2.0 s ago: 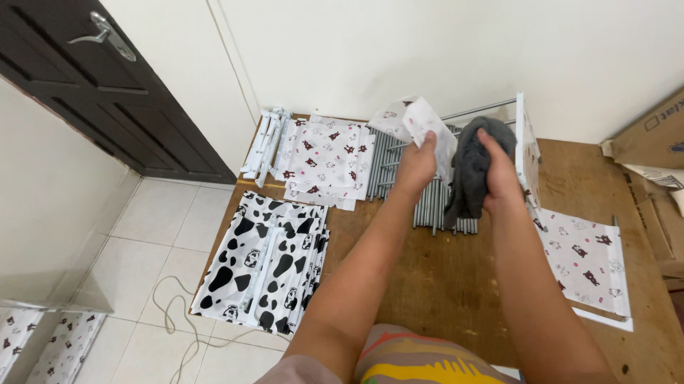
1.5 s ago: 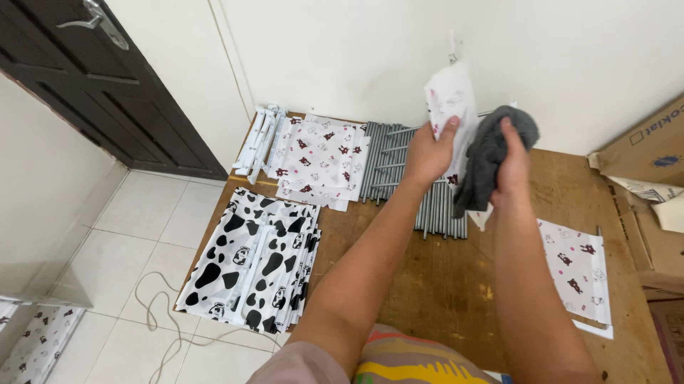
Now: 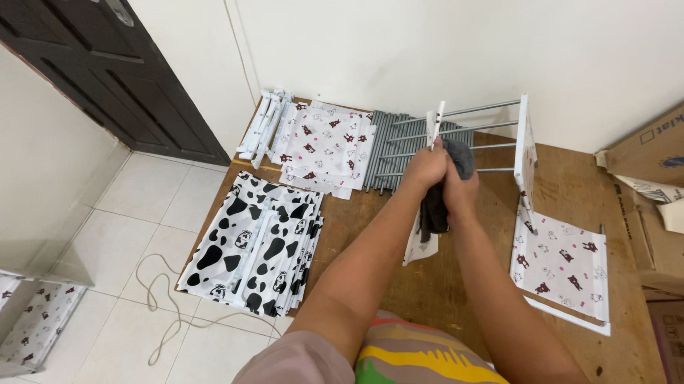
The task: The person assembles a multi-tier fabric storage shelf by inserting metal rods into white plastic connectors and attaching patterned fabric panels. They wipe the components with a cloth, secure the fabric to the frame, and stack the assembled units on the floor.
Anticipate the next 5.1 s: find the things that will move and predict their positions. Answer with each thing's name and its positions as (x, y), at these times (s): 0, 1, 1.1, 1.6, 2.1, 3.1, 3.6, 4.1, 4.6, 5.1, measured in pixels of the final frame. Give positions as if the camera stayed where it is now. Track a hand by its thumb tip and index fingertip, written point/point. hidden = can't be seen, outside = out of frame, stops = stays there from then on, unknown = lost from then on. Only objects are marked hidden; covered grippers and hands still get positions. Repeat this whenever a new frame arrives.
dark gray wiping cloth: (440, 187) (448, 191) (442, 191) (459, 211) (454, 215) (458, 185) (447, 151) (429, 171) (417, 193) (448, 252)
bear-print fabric shelf sleeve: (430, 176) (430, 166) (427, 150) (422, 161) (407, 186) (427, 160) (419, 139) (417, 132) (412, 134) (364, 99)
left hand: (439, 139)/(440, 157) (430, 151)/(433, 178) (427, 140)/(430, 163) (410, 128)/(424, 137) (410, 151)/(420, 159) (412, 152)/(401, 166) (425, 149)/(438, 168) (407, 134)/(431, 143) (392, 122)/(409, 134) (383, 135)/(386, 118)
right hand: (448, 156)/(456, 156) (448, 164)/(462, 165) (436, 167)/(453, 167) (475, 192)/(454, 188) (475, 186)/(450, 179) (466, 165)/(478, 165) (451, 122)/(471, 120) (428, 144)/(437, 142) (410, 185)/(430, 169) (420, 230)/(454, 213)

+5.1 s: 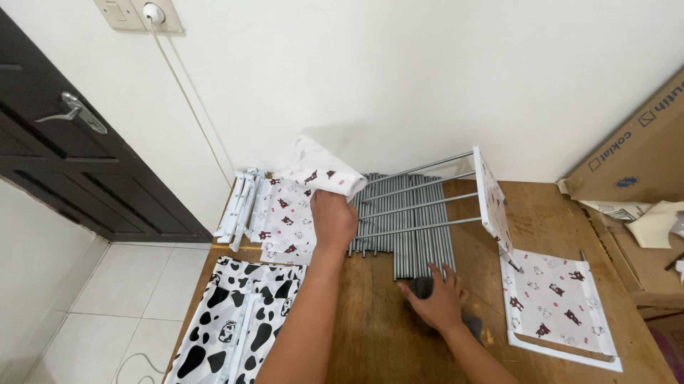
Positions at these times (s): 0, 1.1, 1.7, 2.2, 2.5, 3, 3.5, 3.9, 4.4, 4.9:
bear-print fabric shelf sleeve: (321, 174) (341, 211) (307, 201) (310, 198) (311, 199) (316, 205) (318, 203) (318, 207) (324, 205) (327, 201)
four-rod shelf frame with side panel: (444, 195) (444, 195) (432, 185) (434, 170) (445, 177) (454, 177) (455, 176) (450, 176) (451, 176) (456, 177)
left hand: (345, 205)/(346, 187) (353, 248)/(338, 241) (333, 226)/(324, 219) (336, 219)/(327, 214) (340, 211)/(333, 210) (352, 208)/(345, 210) (350, 206)/(343, 208) (351, 205)/(343, 208) (356, 205)/(349, 207) (349, 190)/(343, 198)
right hand: (403, 288)/(433, 264) (391, 204)/(388, 211) (369, 219)/(376, 222) (367, 212)/(365, 210) (377, 206)/(376, 204) (381, 203)/(379, 200) (382, 202)/(380, 199) (380, 201)/(380, 198) (376, 207)/(380, 200) (374, 211)/(384, 202)

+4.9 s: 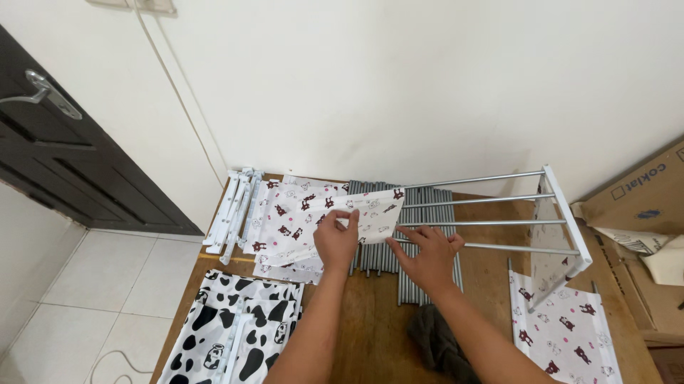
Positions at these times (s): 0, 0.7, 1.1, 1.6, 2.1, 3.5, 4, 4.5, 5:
bear-print fabric shelf sleeve: (333, 222) (350, 243) (344, 244) (345, 243) (345, 241) (351, 240) (372, 226) (380, 230) (381, 232)
four-rod shelf frame with side panel: (492, 213) (502, 214) (500, 212) (497, 212) (497, 211) (496, 209) (513, 215) (534, 238) (522, 246)
left hand: (359, 211)/(351, 219) (392, 209)/(386, 199) (384, 202)/(384, 198) (384, 196)/(382, 196) (386, 210)/(385, 200) (391, 196)/(383, 202) (396, 163)/(390, 170) (408, 151)/(402, 159) (402, 156)/(396, 163)
right hand: (388, 241)/(400, 230) (393, 247)/(411, 240) (393, 245)/(413, 240) (393, 249)/(409, 246) (394, 249)/(411, 244) (395, 250)/(411, 247) (416, 244)/(426, 245) (435, 266)/(441, 263) (419, 167)/(418, 163)

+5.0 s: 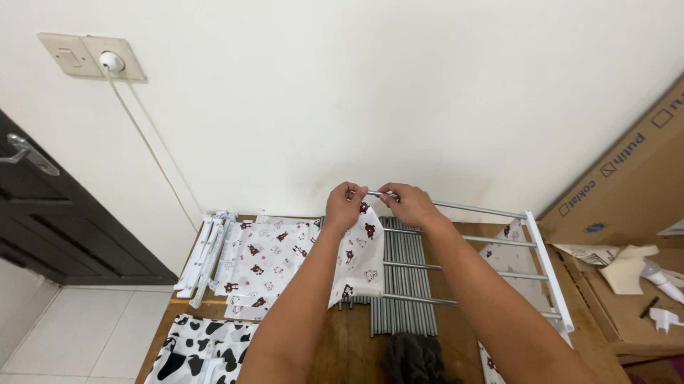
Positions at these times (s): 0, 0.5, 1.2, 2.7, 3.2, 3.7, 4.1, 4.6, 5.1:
bear-print fabric shelf sleeve: (353, 258) (346, 261) (349, 254) (350, 249) (343, 246) (345, 248) (343, 250) (351, 241) (366, 183)
four-rod shelf frame with side panel: (476, 261) (474, 255) (475, 256) (477, 255) (478, 254) (478, 254) (474, 253) (476, 257) (498, 235)
left hand: (366, 189)/(362, 195) (357, 205)/(358, 202) (358, 198)/(360, 196) (363, 191)/(363, 188) (362, 186)/(363, 182) (364, 188)/(363, 183) (367, 193)/(365, 191) (348, 183)/(338, 180) (373, 224)/(365, 221)
right hand: (381, 197)/(381, 194) (384, 192)/(382, 189) (386, 197)/(383, 192) (387, 198)/(384, 192) (387, 197)/(384, 193) (387, 197)/(384, 192) (384, 198)/(381, 193) (377, 188)/(384, 192) (431, 142)/(428, 141)

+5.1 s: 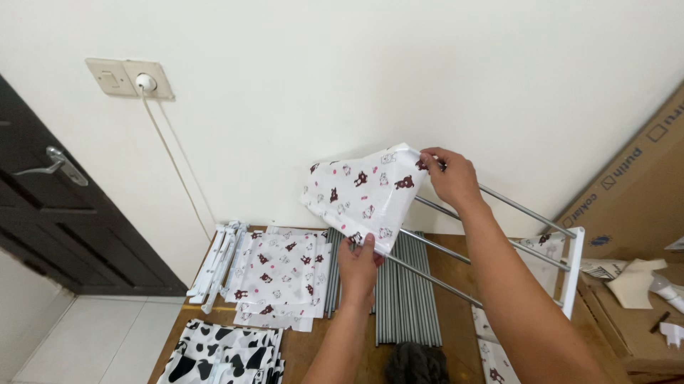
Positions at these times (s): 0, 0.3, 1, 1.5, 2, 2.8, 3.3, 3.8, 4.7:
bear-print fabric shelf sleeve: (363, 195) (431, 153) (447, 200) (451, 258) (435, 220) (455, 204) (446, 221) (435, 262) (424, 296)
four-rod shelf frame with side panel: (492, 245) (474, 244) (439, 292) (435, 304) (424, 304) (427, 310) (421, 317) (416, 308) (421, 299)
left hand: (370, 235)/(363, 232) (397, 192)/(379, 169) (402, 239)/(393, 197) (411, 271)/(402, 241) (408, 227)/(405, 215) (400, 247)/(398, 226) (391, 267)/(387, 249) (382, 290)/(378, 275) (375, 311)/(375, 296)
right hand: (425, 156)/(423, 155) (512, 128)/(505, 129) (505, 253)/(503, 247) (502, 289)/(499, 282) (494, 241)/(493, 224) (491, 274)/(494, 260) (484, 285)/(488, 266) (460, 309)/(464, 301) (442, 332)/(444, 324)

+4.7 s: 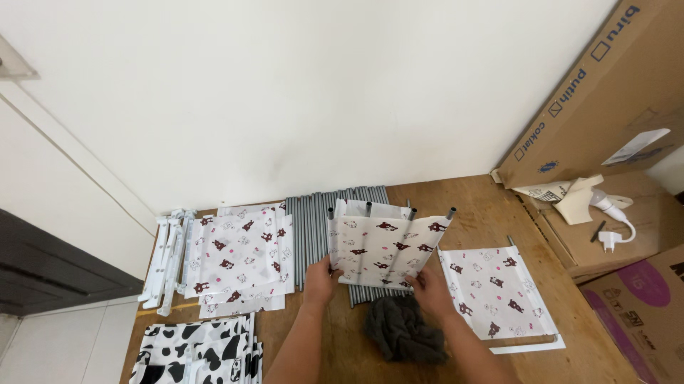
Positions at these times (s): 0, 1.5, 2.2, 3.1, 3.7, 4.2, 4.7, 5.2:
bear-print fabric shelf sleeve: (385, 247) (407, 194) (402, 219) (388, 213) (398, 220) (397, 222) (394, 226) (393, 226)
four-rod shelf frame with side panel: (383, 251) (388, 203) (387, 227) (375, 218) (384, 226) stops
bear-print side panel with white connector: (498, 297) (498, 297) (504, 305) (532, 253) (486, 236) (484, 238) (492, 251) (494, 252)
left hand: (339, 273)/(337, 258) (318, 218)/(327, 226) (314, 216)/(324, 246) (299, 212)/(307, 239) (305, 214)/(311, 242) (305, 214)/(311, 244) stops
right hand: (407, 278)/(408, 269) (426, 285)/(418, 282) (518, 366)/(521, 345) (534, 227)/(531, 227) (523, 201)/(509, 210) (514, 200)/(499, 205) (499, 205)/(483, 210) (500, 210)/(481, 215)

